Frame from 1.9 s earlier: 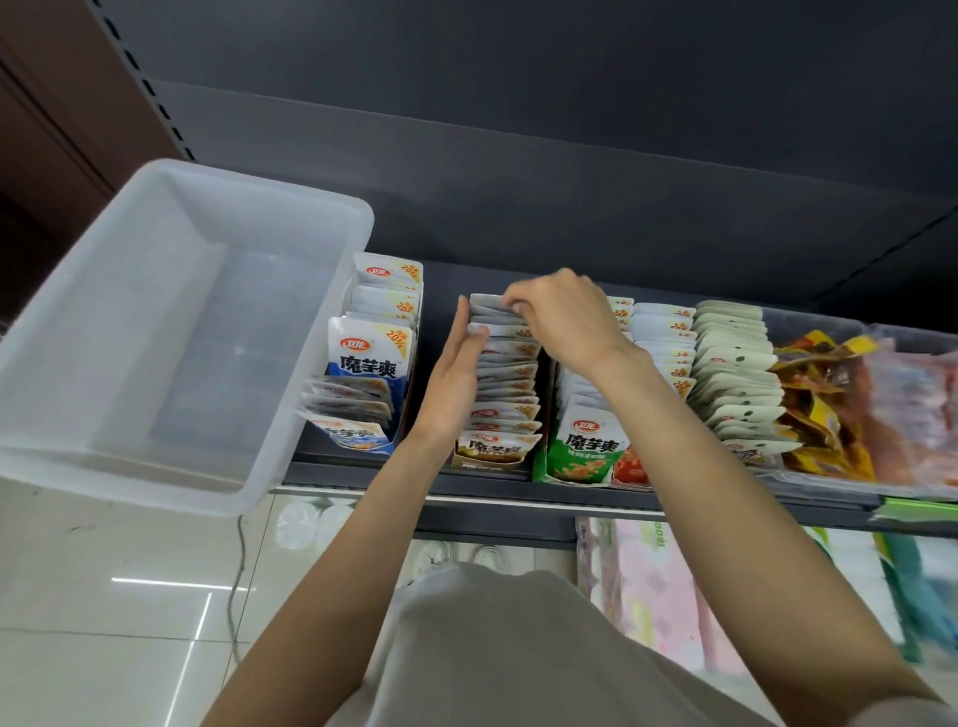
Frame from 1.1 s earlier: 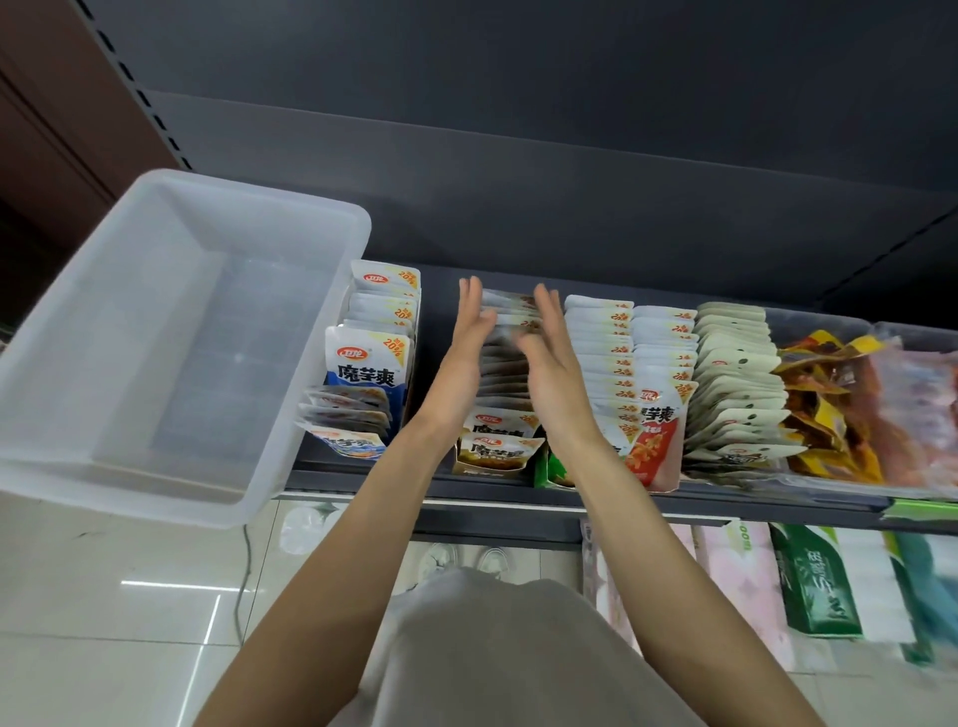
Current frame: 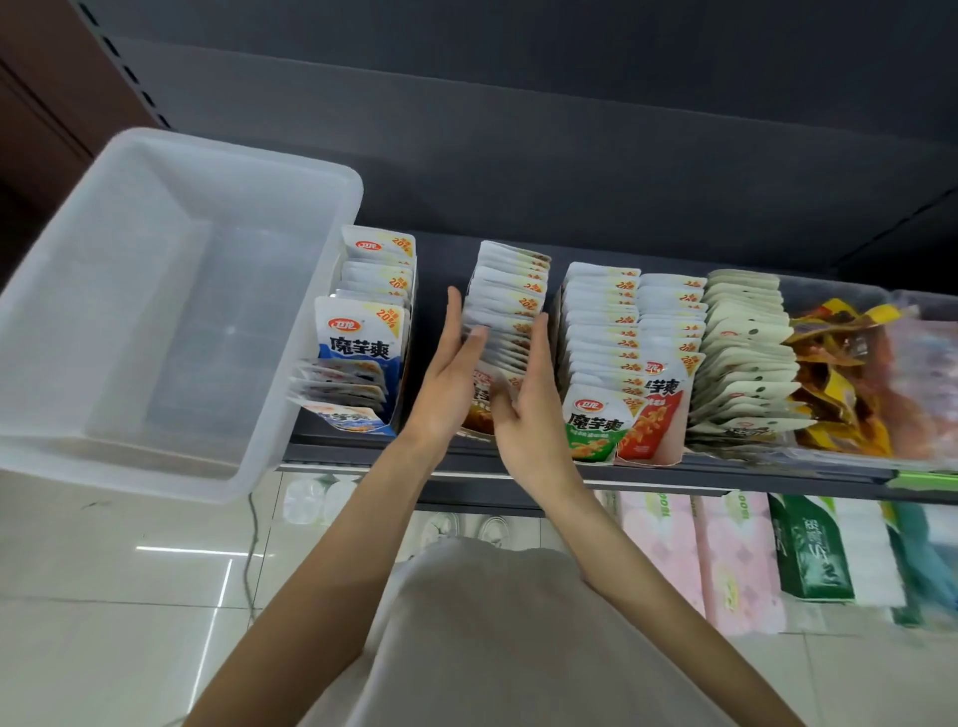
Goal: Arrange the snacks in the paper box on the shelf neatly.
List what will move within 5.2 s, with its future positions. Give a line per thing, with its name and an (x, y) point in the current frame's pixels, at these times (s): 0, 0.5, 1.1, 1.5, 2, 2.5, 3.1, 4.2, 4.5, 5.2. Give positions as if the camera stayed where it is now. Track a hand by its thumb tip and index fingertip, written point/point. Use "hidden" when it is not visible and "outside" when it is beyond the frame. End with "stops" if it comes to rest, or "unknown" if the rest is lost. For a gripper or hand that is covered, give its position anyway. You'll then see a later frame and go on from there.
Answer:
paper box of brown-and-white snack packets: (501, 339) (504, 348) (499, 349) (498, 350) (511, 357) (527, 358) (519, 363) stops
left hand: (484, 329)/(461, 286) (483, 320)/(465, 282) (483, 298)/(474, 259) (484, 297)/(476, 260) (493, 303)/(480, 265) (508, 307)/(488, 271) (487, 303)/(479, 255) (359, 251)/(371, 229) (357, 267)/(359, 248) (346, 288)/(344, 285)
right hand: (489, 384)/(534, 309) (496, 370)/(542, 296) (501, 311)/(542, 263) (498, 303)/(546, 254) (534, 312)/(536, 247) (568, 271)/(538, 258) (584, 278)/(558, 253) (405, 259)/(402, 249) (405, 268)/(408, 265) (397, 243)/(394, 241)

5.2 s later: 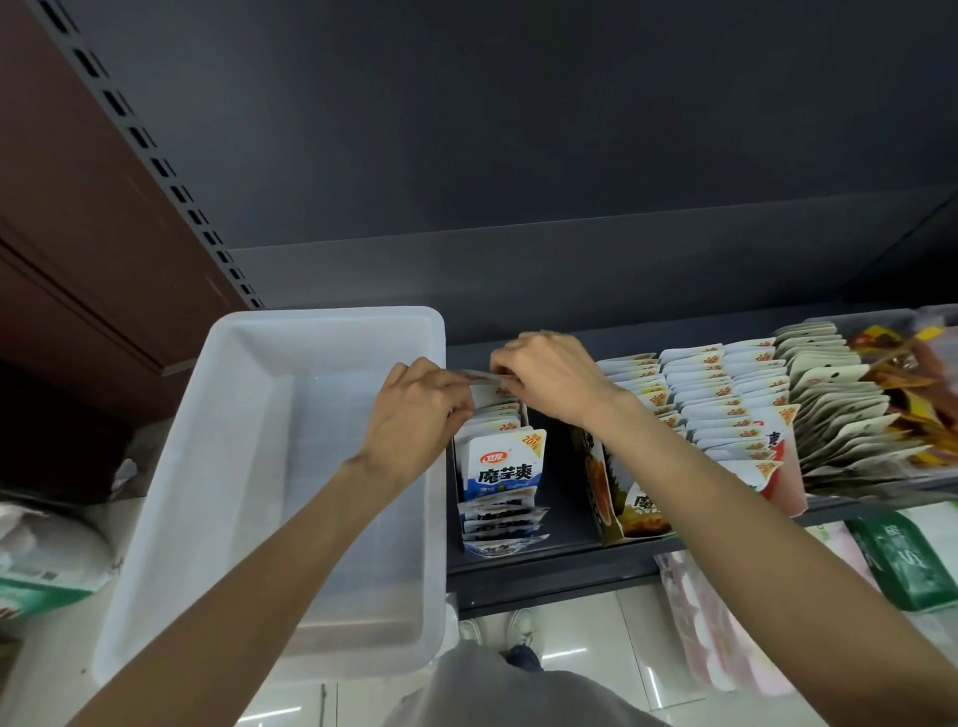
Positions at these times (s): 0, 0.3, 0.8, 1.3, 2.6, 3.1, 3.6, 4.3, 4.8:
blue-and-white snack packet: (484, 378) (479, 380) (488, 372) (494, 373) (488, 388) (495, 391) (502, 387) stops
left hand: (461, 417)/(463, 416) (458, 412)/(459, 413) (458, 415)/(454, 382) (465, 406)/(454, 384) (469, 396)/(469, 394) (470, 404)/(464, 397) (461, 408)/(456, 398) (478, 444)/(480, 404) (471, 440)/(486, 432)
right hand: (502, 367)/(495, 365) (501, 368)/(490, 373) (493, 379)/(508, 388) (503, 380)/(525, 392) (499, 372)/(488, 370) (509, 364)/(496, 360) (548, 391)/(541, 387) (511, 429)/(511, 428) (547, 455)/(531, 426)

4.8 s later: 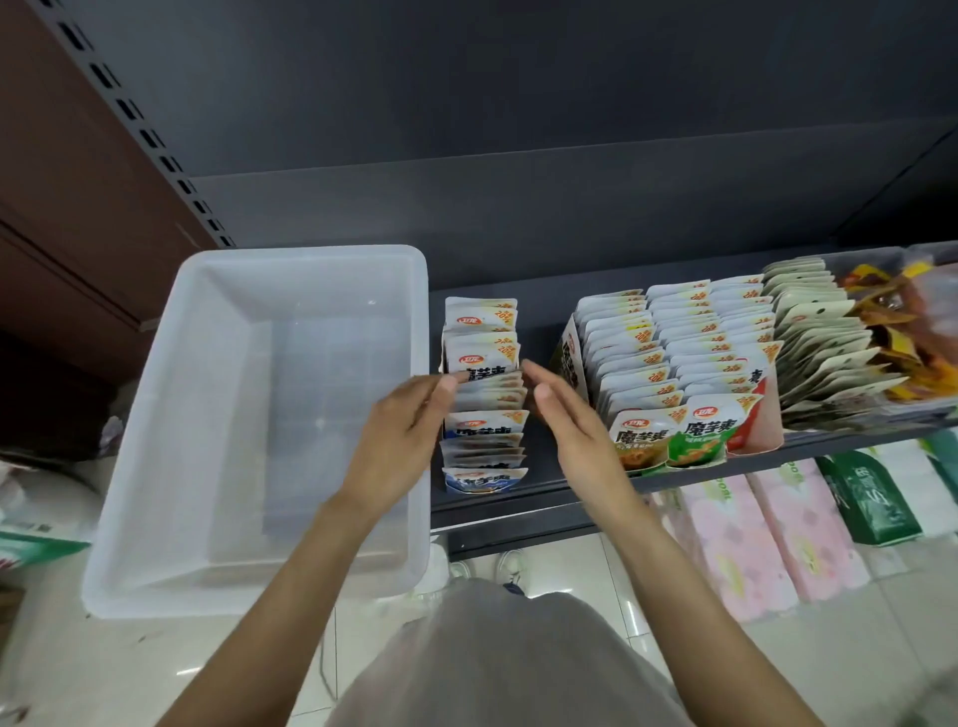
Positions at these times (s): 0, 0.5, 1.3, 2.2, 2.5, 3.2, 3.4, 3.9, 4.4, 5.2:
paper box of blue-and-white snack packets: (484, 399) (491, 395) (493, 388) (498, 392) (501, 393) (504, 400) (503, 398) (500, 389) stops
left hand: (453, 375)/(469, 369) (480, 387)/(483, 357) (481, 399)/(455, 364) (461, 356)/(440, 331) (471, 309)/(451, 299) (486, 356)/(461, 323) (487, 351)/(456, 320) (470, 313)/(461, 281) (441, 375)/(441, 343) (473, 360)/(451, 332)
right hand: (530, 388)/(515, 362) (528, 391)/(526, 359) (524, 390)/(519, 365) (530, 339)/(530, 296) (512, 314)/(509, 302) (524, 268)/(491, 275) (488, 306)/(475, 317) (495, 334)/(505, 291) (540, 330)/(547, 290) (490, 344)/(497, 286)

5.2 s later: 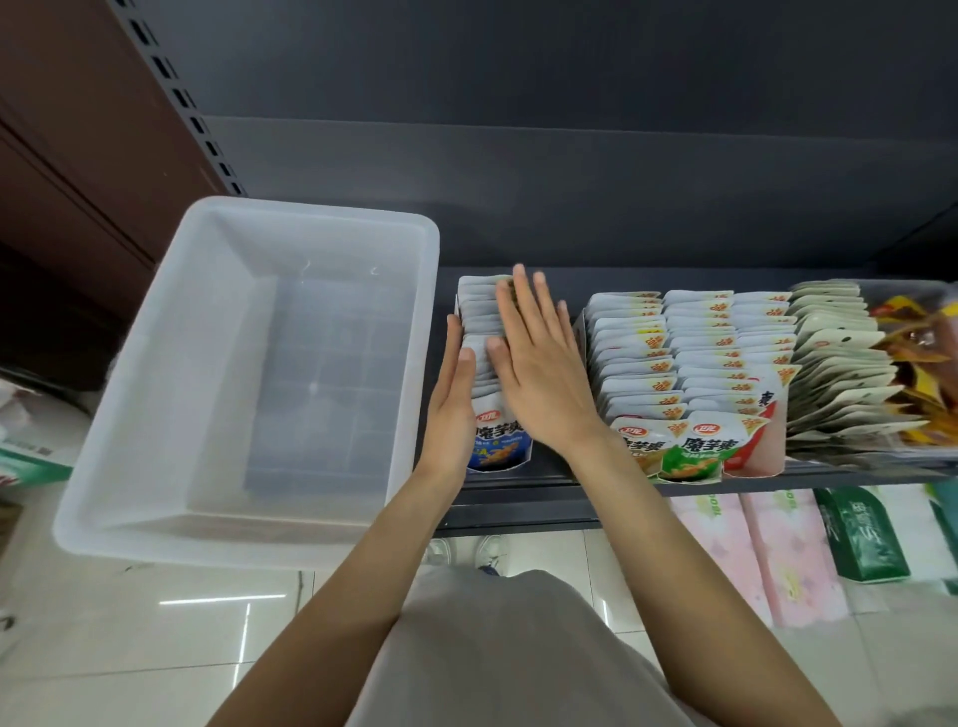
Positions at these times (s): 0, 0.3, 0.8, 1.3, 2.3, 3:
paper box of blue-and-white snack packets: (491, 375) (496, 369) (501, 382) (506, 383) (521, 379) (551, 386)
left hand: (473, 344)/(455, 312) (469, 344)/(452, 310) (485, 316)/(470, 290) (473, 350)/(481, 319) (533, 402)/(494, 346) (558, 401)/(520, 345)
right hand: (493, 329)/(508, 269) (483, 297)/(486, 250) (508, 290)/(496, 288) (554, 350)/(533, 324) (537, 498)/(550, 446) (570, 489)/(581, 464)

